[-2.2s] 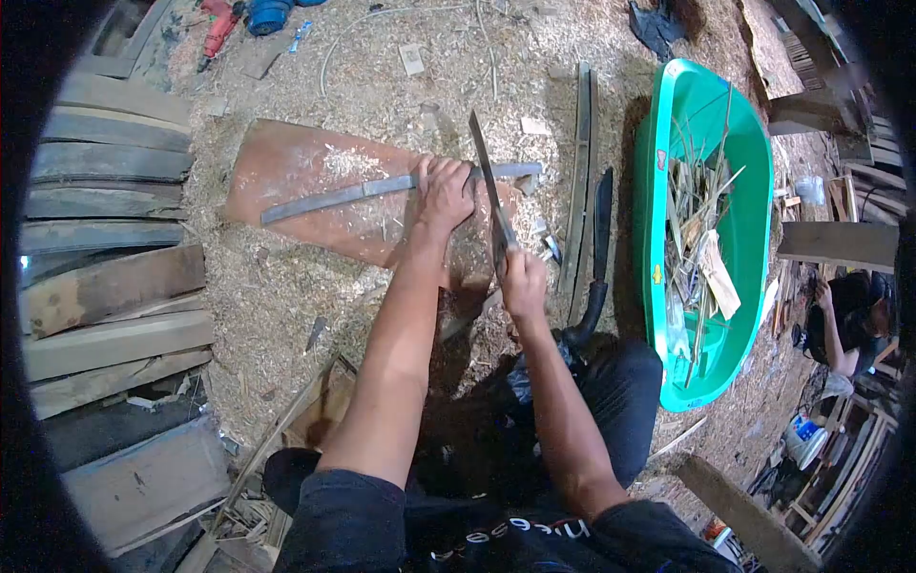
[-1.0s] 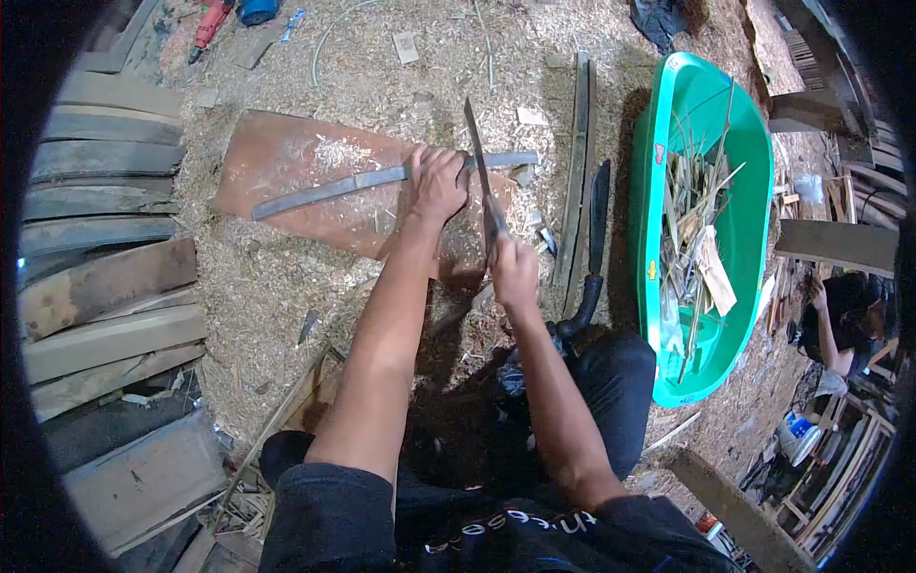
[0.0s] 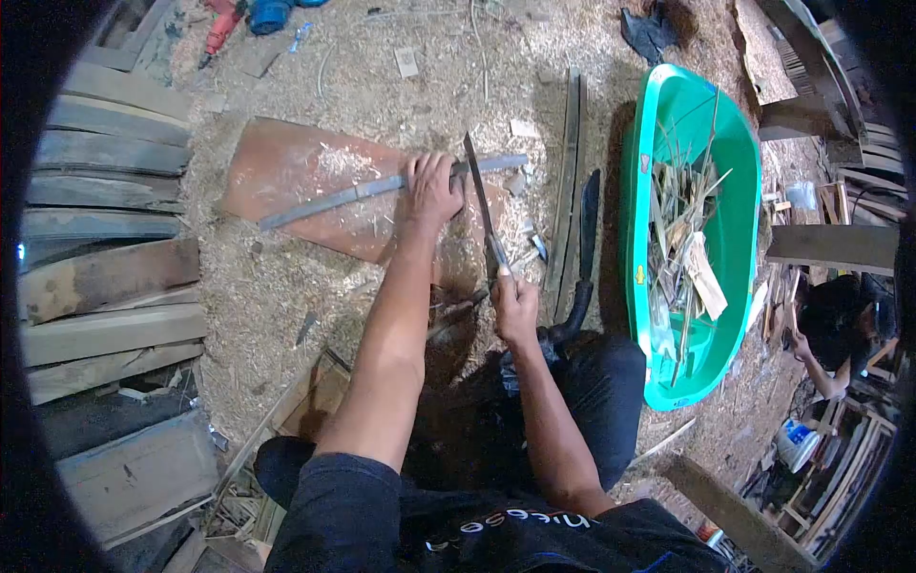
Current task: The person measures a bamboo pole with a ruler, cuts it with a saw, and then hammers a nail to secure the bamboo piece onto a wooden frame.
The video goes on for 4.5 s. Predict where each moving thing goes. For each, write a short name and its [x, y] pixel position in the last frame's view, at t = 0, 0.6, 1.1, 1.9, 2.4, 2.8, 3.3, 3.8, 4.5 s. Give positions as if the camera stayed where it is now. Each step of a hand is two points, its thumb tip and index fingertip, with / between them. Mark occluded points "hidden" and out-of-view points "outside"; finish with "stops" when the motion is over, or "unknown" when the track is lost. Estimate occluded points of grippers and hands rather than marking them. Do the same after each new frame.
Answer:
hand saw: [487, 225] [484, 200] [483, 212] [481, 186] [484, 211] [480, 183] [485, 217] [495, 210] [486, 222]
right hand: [502, 270]/[501, 298] [503, 245]/[500, 274] [499, 248]/[496, 280] [499, 227]/[495, 256] [502, 253]/[494, 279] [499, 222]/[489, 241] [503, 267]/[498, 294] [524, 250]/[514, 280] [500, 268]/[492, 282]

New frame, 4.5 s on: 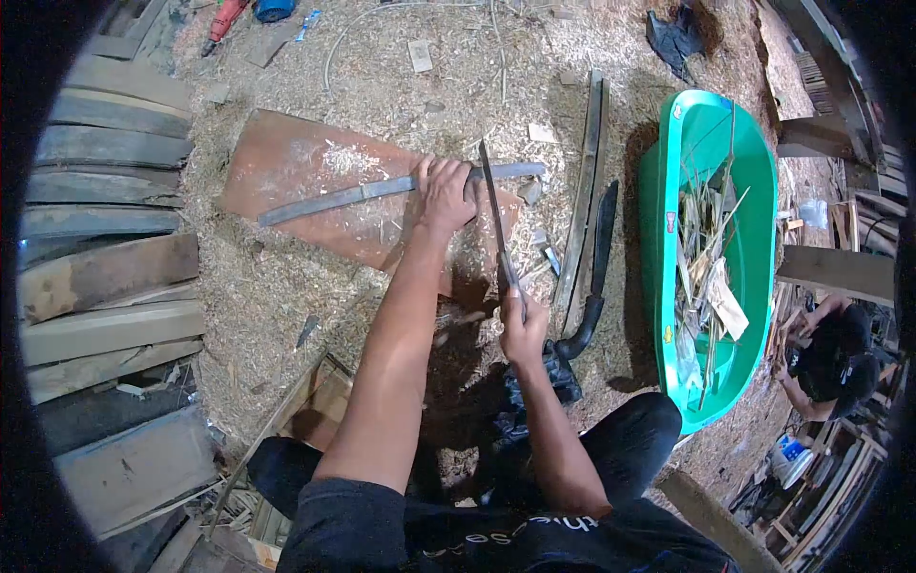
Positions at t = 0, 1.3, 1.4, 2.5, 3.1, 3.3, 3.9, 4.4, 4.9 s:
long gray bamboo strip: [401, 185] [400, 184] [400, 185] [404, 184] [405, 183] [402, 184] [404, 182] [406, 182] [418, 209]
hand saw: [499, 235] [501, 219] [494, 196] [507, 229] [503, 208] [500, 224] [503, 222] [502, 210] [511, 230]
left hand: [474, 177]/[467, 167] [478, 179]/[469, 165] [475, 179]/[468, 165] [474, 180]/[467, 168] [477, 184]/[467, 171] [476, 177]/[466, 167] [476, 181]/[470, 171] [474, 180]/[470, 170] [482, 201]/[481, 185]
right hand: [513, 286]/[502, 298] [518, 270]/[508, 294] [513, 252]/[505, 279] [526, 280]/[514, 304] [520, 250]/[512, 277] [513, 271]/[505, 295] [516, 261]/[505, 287] [515, 257]/[506, 282] [522, 277]/[514, 299]

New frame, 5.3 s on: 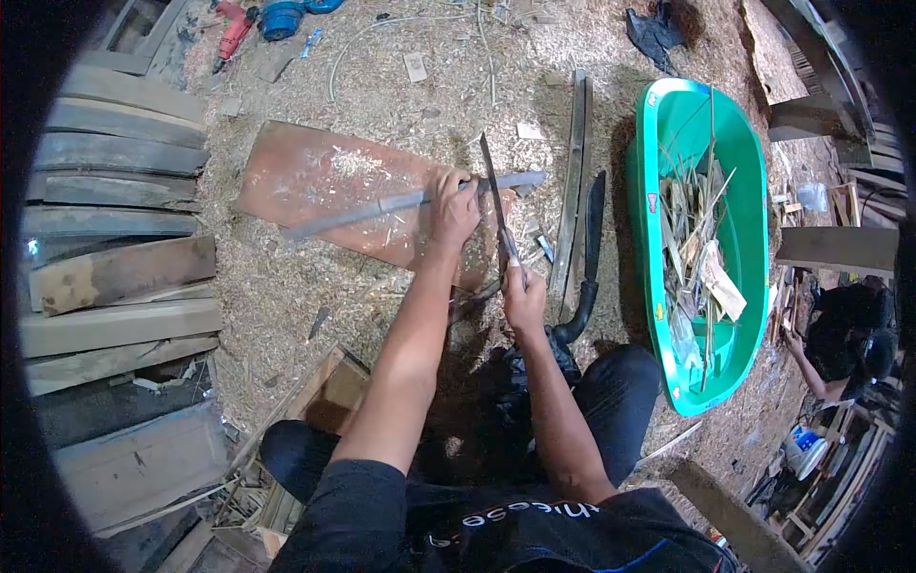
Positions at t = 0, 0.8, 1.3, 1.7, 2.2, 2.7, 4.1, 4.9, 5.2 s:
long gray bamboo strip: [412, 199] [417, 184] [418, 184] [422, 184] [424, 191] [422, 224] outside hidden hidden
hand saw: [501, 219] [505, 218] [502, 198] [514, 213] [536, 258] [544, 251] hidden hidden hidden
left hand: [473, 191]/[475, 182] [479, 183]/[476, 170] [482, 184]/[478, 169] [484, 188]/[481, 173] [489, 197]/[482, 182] [476, 205]/[474, 190] outside/[734, 441] unknown
right hand: [513, 261]/[509, 287] [517, 257]/[510, 281] [514, 242]/[507, 269] [520, 259]/[509, 278] [533, 295]/[525, 301] [534, 300]/[523, 310] unknown

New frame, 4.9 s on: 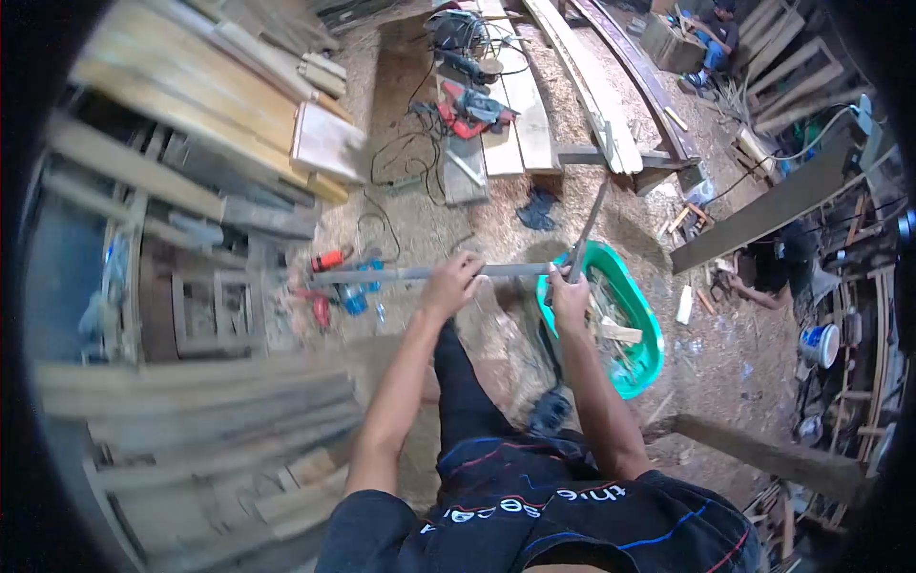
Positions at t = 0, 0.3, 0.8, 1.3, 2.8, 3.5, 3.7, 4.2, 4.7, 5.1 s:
long gray bamboo strip: [441, 272] [435, 195] [457, 181] [463, 173] [528, 149] stops
hand saw: [584, 238] [545, 188] [547, 194] [553, 199] [561, 177] [565, 165] [567, 170] [565, 155] stops
left hand: [480, 280]/[482, 264] [468, 203]/[471, 191] [471, 178]/[469, 159] [488, 187]/[493, 179] [555, 154]/[558, 147] stops
right hand: [552, 265]/[558, 275] [519, 198]/[522, 208] [522, 199]/[523, 206] [525, 205]/[526, 212] [551, 198]/[542, 208] [569, 185]/[563, 198] [569, 185]/[565, 199] [568, 174]/[563, 184] stops

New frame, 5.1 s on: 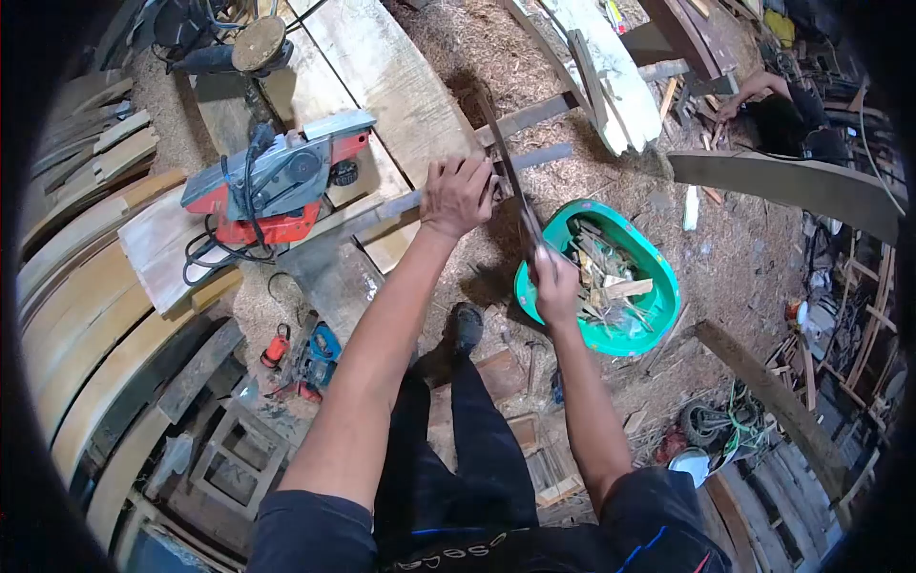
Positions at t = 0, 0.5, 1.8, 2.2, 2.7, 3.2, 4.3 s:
hand saw: [517, 189] [514, 178] [534, 226] [523, 202] [534, 220] [537, 221] [527, 216]
right hand: [543, 249]/[541, 272] [535, 235]/[531, 258] [552, 278]/[551, 300] [550, 256]/[547, 279] [565, 279]/[559, 305] [563, 281]/[561, 304] [555, 274]/[547, 299]

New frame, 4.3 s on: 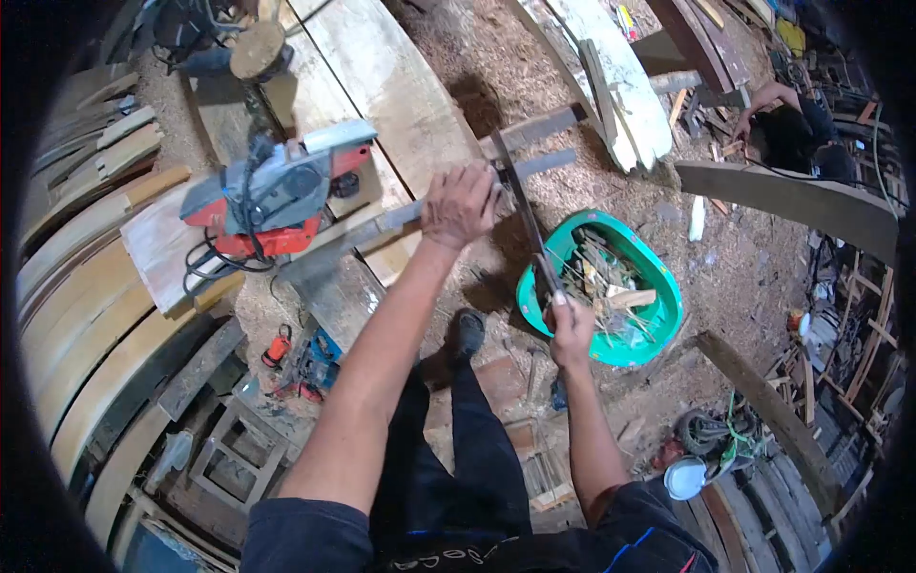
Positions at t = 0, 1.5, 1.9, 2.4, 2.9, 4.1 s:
hand saw: [531, 233] [533, 214] [525, 213] [529, 192] [528, 220] [521, 197]
right hand: [557, 295]/[548, 319] [574, 278]/[571, 309] [547, 276]/[541, 298] [575, 249]/[570, 278] [549, 287]/[544, 309] [546, 265]/[539, 288]

